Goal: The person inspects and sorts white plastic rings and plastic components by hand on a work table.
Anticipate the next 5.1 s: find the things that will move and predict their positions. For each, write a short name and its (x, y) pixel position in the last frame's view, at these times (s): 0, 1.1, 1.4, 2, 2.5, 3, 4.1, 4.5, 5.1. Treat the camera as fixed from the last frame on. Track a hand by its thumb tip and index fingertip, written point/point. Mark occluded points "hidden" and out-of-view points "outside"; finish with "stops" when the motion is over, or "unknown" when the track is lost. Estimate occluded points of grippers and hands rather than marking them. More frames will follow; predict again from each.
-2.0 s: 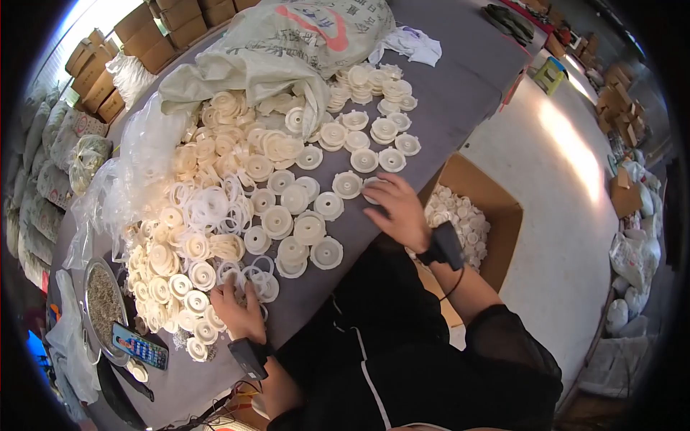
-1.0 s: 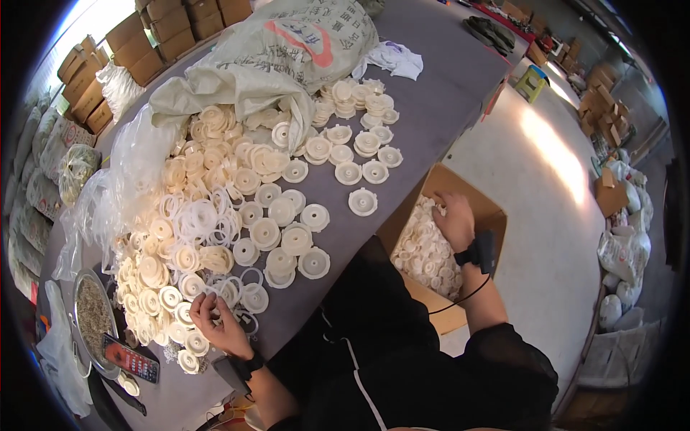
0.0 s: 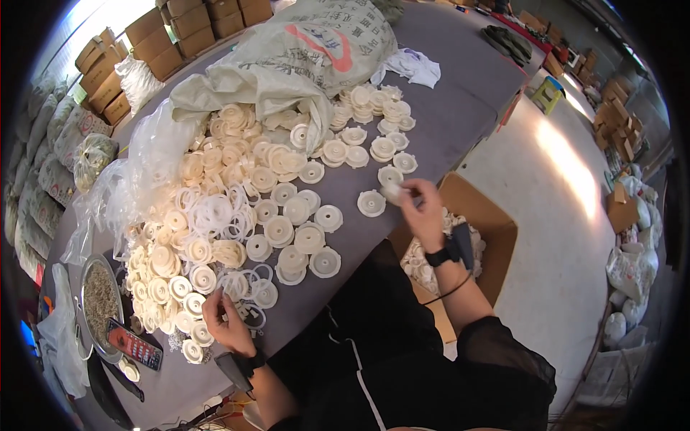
white plastic disc: (357, 156) (346, 171) (333, 195) (290, 275) (296, 282) (300, 299) (320, 302) (443, 221) hidden
thin white plastic ring: (224, 291) (226, 287) (215, 286) (292, 277) (297, 284) (294, 297) (320, 300) (443, 221) hidden
left hand: (224, 299)/(219, 291) (229, 294)/(224, 291) (209, 295)/(207, 291) (292, 298)/(289, 287) (298, 304)/(291, 296) (280, 302)/(275, 297) (308, 303)/(295, 280) (286, 295)/(277, 281) (244, 299)/(235, 292)
right hand: (404, 194)/(405, 186) (346, 181)/(352, 158) (334, 211)/(331, 185) (307, 268)/(295, 253) (308, 281)/(297, 261) (316, 302)/(301, 276) (326, 277)/(313, 270) (451, 227)/(452, 212) (352, 164)/(352, 148)

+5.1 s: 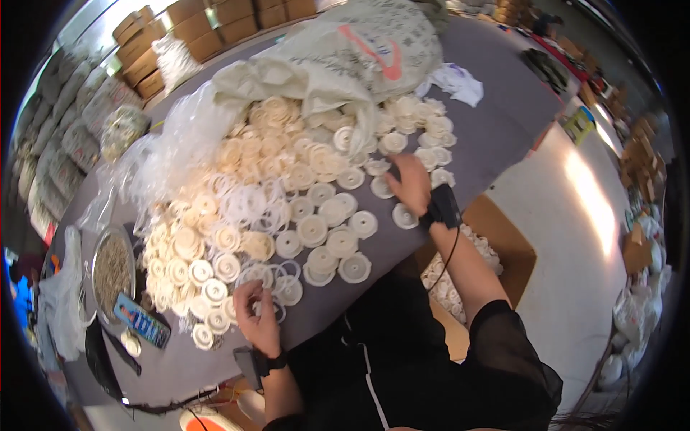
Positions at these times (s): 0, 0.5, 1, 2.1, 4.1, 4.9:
white plastic disc: (376, 167) (361, 199) (325, 261) (319, 298) hidden hidden
white plastic disc: (382, 186) (382, 186) (382, 186) (382, 186) (382, 186) (368, 215)
thin white plastic ring: hidden (286, 288) (264, 291) (317, 300) hidden hidden
left hand: (267, 293)/(260, 285) (291, 289)/(283, 280) (268, 291)/(263, 285) (301, 297)/(298, 299) (308, 292)/(313, 288) (300, 284)/(292, 272)
right hand: (390, 174)/(392, 158) (376, 202)/(373, 197) (348, 262)/(341, 257) (329, 307)/(325, 295) (480, 239)/(484, 239) (378, 226)/(381, 223)

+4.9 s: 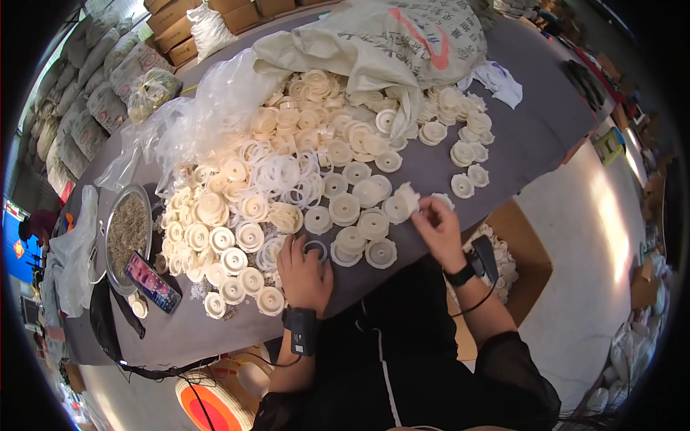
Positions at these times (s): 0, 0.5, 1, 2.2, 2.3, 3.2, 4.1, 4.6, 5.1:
white plastic disc: (405, 200) (352, 254) (354, 262) (356, 285) (356, 294) hidden hidden hidden hidden
white plastic disc: (463, 153) (463, 153) (463, 153) (463, 153) (463, 153) (463, 153) (428, 193) (341, 254) (338, 271)
thin white plastic ring: (314, 251) (339, 270) (351, 266) (356, 285) (356, 293) hidden hidden hidden hidden
thin white plastic ring: hidden hidden hidden hidden hidden hidden hidden (307, 261) (339, 270)
left hand: (325, 262)/(319, 249) (324, 274)/(323, 266) (350, 289)/(349, 279) (334, 281)/(339, 273) (335, 279)/(341, 277) (313, 263)/(322, 268) (275, 253)/(269, 242) (297, 272)/(289, 265) (331, 289)/(324, 283)
right hand: (413, 214)/(416, 210) (372, 262)/(367, 256) (372, 267)/(364, 263) (374, 280)/(363, 281) (371, 279)/(361, 285) (500, 222)/(503, 217) (434, 206)/(434, 199) (357, 260)/(351, 253) (357, 269)/(344, 265)

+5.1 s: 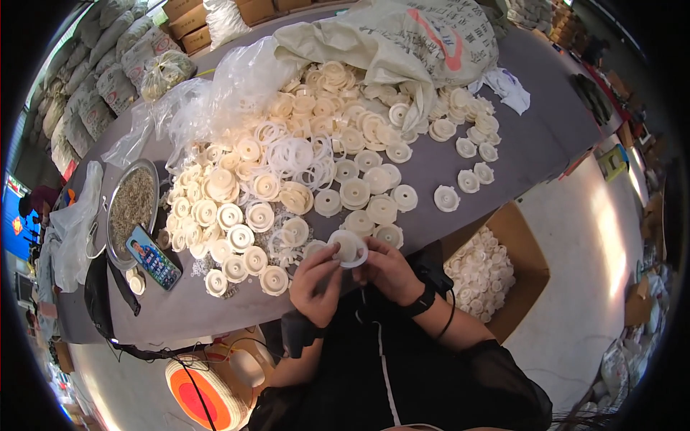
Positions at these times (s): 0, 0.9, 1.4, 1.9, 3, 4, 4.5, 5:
white plastic disc: (466, 147) (466, 147) (466, 144) (378, 236) hidden hidden hidden hidden
white plastic disc: (487, 151) (487, 151) (487, 151) (487, 151) (484, 150) (420, 174) stops
white plastic disc: (442, 129) (442, 129) (442, 129) (442, 129) (442, 129) (442, 129) (439, 147) (382, 245)
thin white plastic ring: (347, 249) (347, 238) (344, 248) (376, 256) (344, 245) (347, 247) (349, 248) (348, 268)
left hand: (339, 268)/(333, 259) (339, 249)/(325, 229) (334, 254)/(324, 238) (360, 252)/(344, 235) (329, 248)/(323, 239) (332, 251)/(324, 240) (332, 250)/(323, 234) (330, 253)/(333, 252)
right hand: (365, 249)/(353, 246) (504, 241)/(509, 232) (463, 155)/(467, 149) (399, 238)/(394, 233) (481, 159)/(485, 157) (445, 151)/(446, 139) (445, 152)/(445, 149) (402, 235)/(395, 232)

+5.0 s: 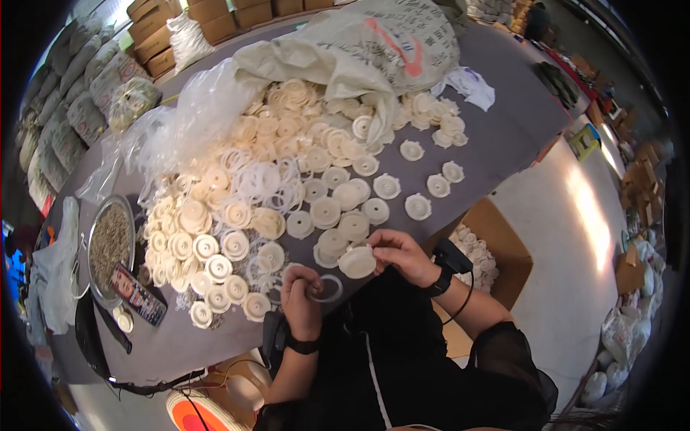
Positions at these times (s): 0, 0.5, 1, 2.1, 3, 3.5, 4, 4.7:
white plastic disc: (357, 262) (337, 307) (442, 263) hidden hidden hidden hidden hidden
white plastic disc: (412, 150) (412, 150) (412, 150) (412, 150) (478, 202) (386, 286) hidden hidden
white plastic disc: (438, 185) (438, 185) (438, 185) (438, 185) (438, 185) (438, 185) (438, 185) (415, 205)
thin white plastic ring: (327, 288) (337, 293) (347, 298) (359, 279) (341, 276) (360, 316) (338, 289) (327, 299)
left hand: (307, 275)/(310, 274) (318, 295)/(322, 297) (345, 296)/(343, 278) (343, 284)/(338, 268) (329, 280)/(324, 268) (364, 293)/(368, 287) (336, 297)/(335, 280) (323, 288)/(322, 280)
right hand: (376, 249)/(368, 247) (350, 289)/(337, 294) (452, 259)/(449, 257) (470, 220)/(475, 209) (477, 204)/(480, 203) (394, 269)/(390, 277) (469, 242)/(476, 237) (425, 211)/(422, 208)

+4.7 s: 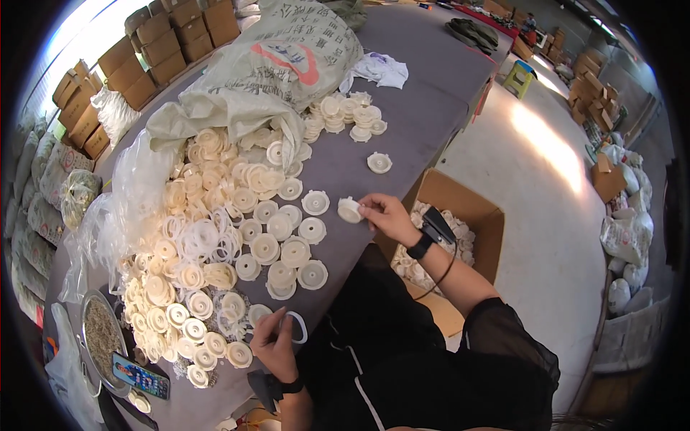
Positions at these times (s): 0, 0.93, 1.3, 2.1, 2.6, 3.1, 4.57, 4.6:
white plastic disc: (315, 203) (315, 203) (315, 203) (320, 200) (399, 213) hidden hidden hidden
white plastic disc: (378, 163) (382, 161) (353, 209) hidden hidden hidden hidden hidden
thin white plastic ring: (294, 328) (306, 315) (310, 301) (315, 305) (313, 307) (305, 306) (290, 309) (290, 309)
left hand: (288, 319)/(283, 312) (299, 319)/(294, 308) (302, 312)/(298, 303) (304, 318)/(303, 309) (298, 315)/(303, 310) (293, 317)/(294, 311) (282, 319)/(286, 320) (282, 319)/(286, 320)
right hand: (361, 211)/(359, 209) (385, 176)/(387, 164) (370, 207)/(366, 206) (332, 212)/(324, 200) (408, 215)/(408, 206) (393, 144)/(400, 128) (361, 101)/(359, 101) (363, 103)/(362, 103)

